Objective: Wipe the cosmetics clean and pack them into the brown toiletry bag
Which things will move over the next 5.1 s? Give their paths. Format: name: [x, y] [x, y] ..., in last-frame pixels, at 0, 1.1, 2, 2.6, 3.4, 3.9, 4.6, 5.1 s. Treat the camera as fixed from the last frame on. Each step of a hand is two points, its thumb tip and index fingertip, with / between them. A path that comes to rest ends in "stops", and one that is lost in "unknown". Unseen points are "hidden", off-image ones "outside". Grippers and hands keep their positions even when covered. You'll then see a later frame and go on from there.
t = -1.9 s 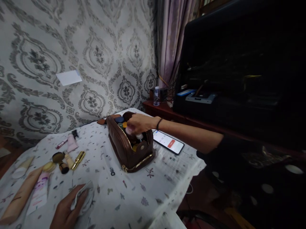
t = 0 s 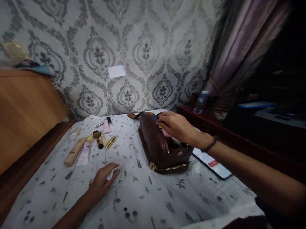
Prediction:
white wipe: [115, 172] hidden hidden hidden hidden hidden [108, 149] [105, 152]
pink tube with silver cap: [107, 126] [106, 126] [112, 145] [112, 148] [109, 143] [112, 151] [116, 165] [113, 172]
small black tube: [109, 120] [109, 120] [109, 120] [108, 124] [99, 133] [93, 139] stops
left hand: [119, 171]/[121, 170] [106, 125]/[104, 126] [111, 138]/[107, 138] [107, 132]/[111, 132] [111, 140]/[106, 140] unknown
right hand: [158, 122]/[159, 127] [115, 159]/[122, 164] [116, 159]/[121, 164] [117, 157]/[122, 162] [115, 161]/[110, 160] [117, 155]/[113, 154] [116, 178]/[112, 165] [115, 185]/[111, 162]

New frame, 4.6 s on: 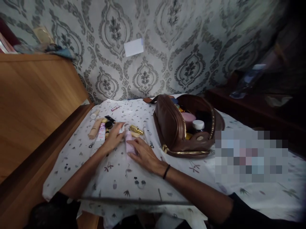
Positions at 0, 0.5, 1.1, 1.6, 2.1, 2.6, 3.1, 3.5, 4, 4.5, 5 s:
white wipe: [122, 129] [120, 131] [118, 130] [122, 130] [117, 146] [116, 143] [126, 131] [125, 130] [131, 135] [134, 137] [122, 150]
pink tube with silver cap: [130, 142] [126, 148] [125, 141] [133, 140] [128, 144] [126, 142] [134, 143] [128, 145] [127, 142] [129, 140] [130, 146]
left hand: [124, 130]/[127, 125] [127, 130]/[127, 131] [121, 124]/[123, 128] [122, 128]/[128, 124] [125, 130]/[120, 138] [115, 122]/[120, 134] [126, 133]/[127, 121] [125, 132]/[128, 122] [127, 135]/[134, 133] [131, 136]/[135, 135] [123, 147]/[126, 147]
right hand: [129, 153]/[126, 143] [128, 159]/[125, 140] [126, 149]/[125, 135] [131, 138]/[130, 139] [129, 151]/[126, 143] [126, 150]/[124, 141] [131, 137]/[130, 138] [129, 140]/[128, 140] [134, 133]/[133, 132] [134, 139]/[134, 135] [136, 149]/[138, 144]

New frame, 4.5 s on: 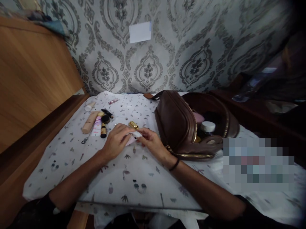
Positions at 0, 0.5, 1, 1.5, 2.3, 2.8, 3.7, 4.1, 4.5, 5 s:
white wipe: [135, 134] [120, 148] hidden hidden [132, 151] hidden hidden hidden hidden hidden
pink tube with silver cap: [131, 139] [130, 144] [127, 147] [132, 149] [132, 149] [127, 148] [118, 143] [127, 142] [129, 145] [127, 145]
left hand: [132, 134]/[136, 133] [122, 145]/[126, 145] [114, 146]/[118, 146] [132, 144]/[133, 147] [128, 152]/[133, 147] [113, 152]/[121, 146] [138, 155]/[143, 148] [114, 142]/[119, 138] [117, 143]/[122, 139] [118, 139]/[123, 137]
right hand: [135, 137]/[135, 133] [136, 147]/[139, 143] [138, 151]/[139, 146] [139, 153]/[141, 148] [139, 153]/[138, 148] [139, 152]/[138, 148] [139, 151]/[136, 144] [140, 145]/[137, 143] [136, 153]/[135, 147] [137, 151]/[134, 145]

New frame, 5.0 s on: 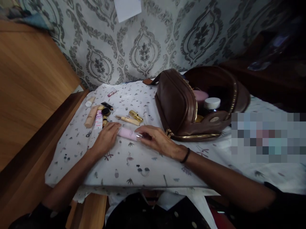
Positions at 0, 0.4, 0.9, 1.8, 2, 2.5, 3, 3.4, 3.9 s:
white wipe: hidden hidden hidden [123, 131] [143, 135] [119, 126] [99, 118] [137, 135] [108, 119]
pink tube with silver cap: [128, 134] [129, 134] [132, 135] [132, 129] [123, 128] [127, 131] [124, 134] [118, 132] [126, 125]
left hand: [119, 130]/[123, 127] [119, 133]/[125, 129] [123, 138]/[130, 129] [122, 133]/[126, 121] [139, 143]/[146, 129] [120, 130]/[117, 127] [102, 113]/[106, 113] [135, 133]/[141, 123] [111, 122]/[113, 114]
right hand: [138, 138]/[134, 133] [140, 140]/[135, 133] [139, 139]/[136, 132] [139, 130]/[140, 133] [139, 133]/[141, 134] [137, 135]/[138, 133] [136, 133]/[140, 136] [138, 131]/[144, 136] [141, 127]/[140, 132]

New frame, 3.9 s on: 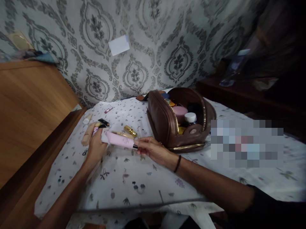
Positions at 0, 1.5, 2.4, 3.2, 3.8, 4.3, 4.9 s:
white wipe: [104, 136] [143, 147] [168, 117] [166, 121] [163, 122] [105, 140] hidden
pink tube with silver cap: [120, 141] [162, 130] [209, 55] [166, 95] [168, 98] stops
left hand: [107, 139]/[109, 131] [159, 139]/[155, 131] [155, 116]/[173, 102] [151, 118]/[173, 105] [162, 116]/[168, 106] [100, 141]/[108, 133] [86, 121]/[85, 119]
right hand: [133, 142]/[134, 146] [179, 127]/[164, 115] [220, 40]/[213, 59] [167, 95]/[171, 99] [171, 97]/[167, 104] [172, 92]/[162, 93] [122, 146]/[117, 148]

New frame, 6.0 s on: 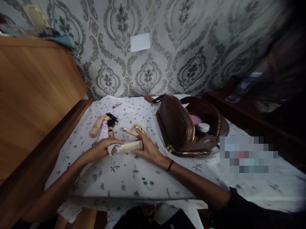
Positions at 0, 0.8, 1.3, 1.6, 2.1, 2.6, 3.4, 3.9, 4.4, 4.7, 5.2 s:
white wipe: [112, 149] [135, 146] [143, 153] [140, 153] [135, 148] [130, 143] [122, 141] [133, 143] [135, 142] [136, 141] [138, 140]
cream tube with white cap: [129, 147] [137, 148] [125, 145] [130, 146] [141, 149] [136, 147] [133, 150] [141, 141] [136, 134] [133, 133] [140, 141]
left hand: [119, 148]/[125, 143] [132, 146]/[131, 137] [140, 150]/[145, 143] [137, 149]/[140, 145] [138, 147]/[137, 142] [130, 143]/[129, 137] [119, 143]/[124, 136] [124, 144]/[132, 133] unknown
right hand: [134, 151]/[133, 132] [134, 155]/[133, 140] [137, 155]/[138, 129] [135, 156]/[138, 130] [136, 156]/[136, 132] [135, 155]/[136, 132] [138, 144]/[142, 152] [144, 133]/[144, 143] [140, 143]/[141, 141] [138, 146]/[138, 143] [144, 140]/[141, 136]

